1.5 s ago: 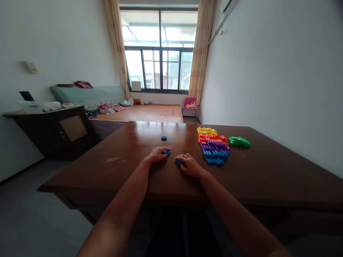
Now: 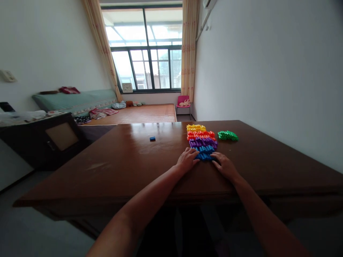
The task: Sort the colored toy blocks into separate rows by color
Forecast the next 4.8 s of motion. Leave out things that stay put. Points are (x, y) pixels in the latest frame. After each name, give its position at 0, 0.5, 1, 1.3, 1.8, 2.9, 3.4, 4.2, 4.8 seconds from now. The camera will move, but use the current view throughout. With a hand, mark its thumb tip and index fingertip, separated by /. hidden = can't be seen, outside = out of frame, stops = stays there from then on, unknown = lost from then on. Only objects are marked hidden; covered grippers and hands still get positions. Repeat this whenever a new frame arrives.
blue toy block: (153, 138) (160, 141) (170, 145) (178, 148) (218, 154) (209, 155) stops
left hand: (199, 161)/(201, 154) (158, 142)/(156, 135) (155, 145)/(158, 143) (178, 153)/(182, 146) (191, 160)/(195, 151) (166, 148)/(168, 146) stops
right hand: (214, 162)/(210, 157) (216, 160)/(213, 155) (215, 159)/(213, 156) (213, 155)/(211, 153) (217, 154)/(218, 152) (225, 146)/(222, 149) (221, 146)/(219, 151) (223, 146)/(222, 150) (224, 147)/(223, 151)

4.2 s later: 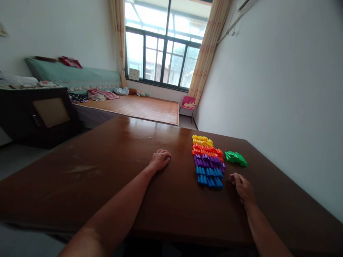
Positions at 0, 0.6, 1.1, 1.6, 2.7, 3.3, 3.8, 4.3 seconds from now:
bunch of blue toy blocks: (209, 173) (209, 173) (209, 173) (196, 171) (152, 163) (144, 155) (135, 161) (135, 161)
bunch of purple toy blocks: (210, 163) (210, 163) (210, 163) (199, 161) (162, 161) (156, 154) (140, 148) (140, 148)
bunch of orange toy blocks: (207, 152) (207, 152) (207, 152) (195, 148) (159, 137) (157, 135) stops
bunch of yellow toy blocks: (203, 141) (203, 141) (203, 141) (203, 141) (203, 141) (194, 141) (166, 148) (170, 147)
bunch of green toy blocks: (236, 158) (236, 158) (236, 158) (236, 158) (236, 158) (236, 158) (236, 158) (229, 156)
left hand: (169, 158)/(171, 158) (171, 160)/(172, 159) (194, 169)/(194, 157) (208, 190)/(211, 181) (154, 147)/(156, 143) (169, 160)/(174, 155) (174, 170)/(180, 168) (176, 169)/(181, 170)
right hand: (235, 174)/(231, 176) (236, 175)/(232, 177) (231, 159)/(227, 157) (204, 154)/(204, 152) (178, 132)/(173, 133) (193, 138)/(193, 138) (174, 135)/(171, 134) (227, 147)/(228, 150)

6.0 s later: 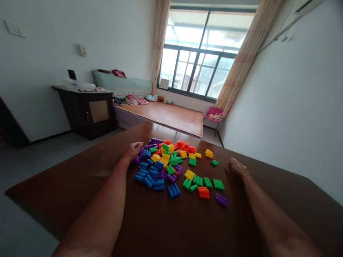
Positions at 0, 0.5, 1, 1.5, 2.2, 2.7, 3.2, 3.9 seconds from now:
bunch of blue toy blocks: (150, 176) (150, 176) (150, 176) (159, 177) (151, 178) (153, 184) (152, 194) (152, 194)
bunch of purple toy blocks: (157, 163) (164, 168) (164, 165) (164, 164) (161, 162) (165, 179) (171, 188) (167, 182)
bunch of yellow toy blocks: (163, 157) (167, 157) (171, 159) (169, 160) (169, 160) (180, 164) (207, 188) (214, 180)
bunch of green toy blocks: (185, 170) (187, 170) (193, 181) (181, 170) (176, 172) (191, 165) (230, 185) (239, 175)
left hand: (143, 143)/(142, 144) (148, 146)/(149, 146) (152, 146)/(153, 146) (155, 147)/(156, 148) (147, 145)/(148, 148) (172, 153)/(173, 151) (208, 180)/(211, 171) (173, 146)/(170, 143)
right hand: (231, 158)/(230, 158) (194, 157)/(196, 153) (200, 175)/(202, 163) (186, 177)/(190, 169) (196, 178)/(197, 167) (191, 182)/(191, 168) (225, 175)/(221, 169) (221, 174)/(218, 169)

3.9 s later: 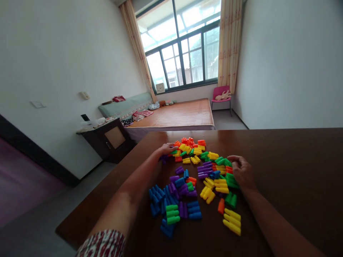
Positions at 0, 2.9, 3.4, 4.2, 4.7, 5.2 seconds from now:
bunch of blue toy blocks: (166, 202) (166, 202) (166, 202) (193, 203) (186, 195) (195, 216)
bunch of purple toy blocks: (183, 186) hidden (198, 189) (201, 193) (173, 190) (205, 189)
bunch of orange toy blocks: (188, 143) hidden (196, 163) (197, 166) (195, 161) (198, 161)
bunch of yellow toy blocks: (212, 183) (212, 183) (227, 186) (236, 199) (226, 189) (232, 196)
bunch of green toy blocks: (225, 175) (225, 175) (226, 192) (229, 193) (223, 185) (224, 187)
right hand: (234, 164)/(230, 159) (231, 158)/(226, 156) (238, 156)/(229, 159) (240, 156)/(232, 155) (227, 160)/(222, 157) (247, 172)/(238, 166)

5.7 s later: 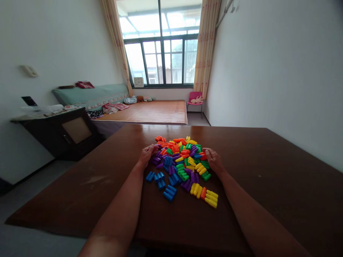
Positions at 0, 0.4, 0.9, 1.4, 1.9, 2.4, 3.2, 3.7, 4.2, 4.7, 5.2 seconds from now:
yellow toy block: hidden (190, 160) (217, 152) (216, 152) (212, 137) (208, 135) stops
yellow toy block: hidden hidden hidden hidden (194, 143) (192, 143) (202, 143) (223, 138) (214, 137) stops
right hand: (206, 151)/(202, 150) (193, 164)/(192, 155) (221, 153)/(216, 149) (216, 153)/(215, 150) (213, 139)/(212, 137) (192, 143)/(192, 142) (203, 141)/(204, 139) (223, 139)/(224, 136) (220, 137)/(218, 134) (196, 140)/(195, 140) (181, 155)/(178, 151)

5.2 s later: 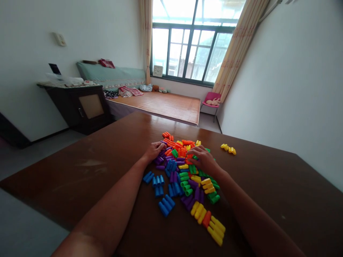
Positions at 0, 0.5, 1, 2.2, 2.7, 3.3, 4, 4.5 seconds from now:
bunch of green toy blocks: (195, 179) (195, 179) (195, 179) (195, 179) (195, 179) (194, 172) stops
yellow toy block: (190, 156) (189, 153) (222, 152) (224, 151) stops
yellow toy block: hidden hidden hidden hidden hidden (189, 163) (238, 164) (232, 155)
right hand: (188, 162)/(185, 156) (195, 155)/(194, 153) (225, 150)/(227, 151) (228, 147)/(227, 145) (218, 217)/(217, 201) (187, 170)/(187, 157) (243, 162)/(244, 164) (232, 157)/(236, 155)

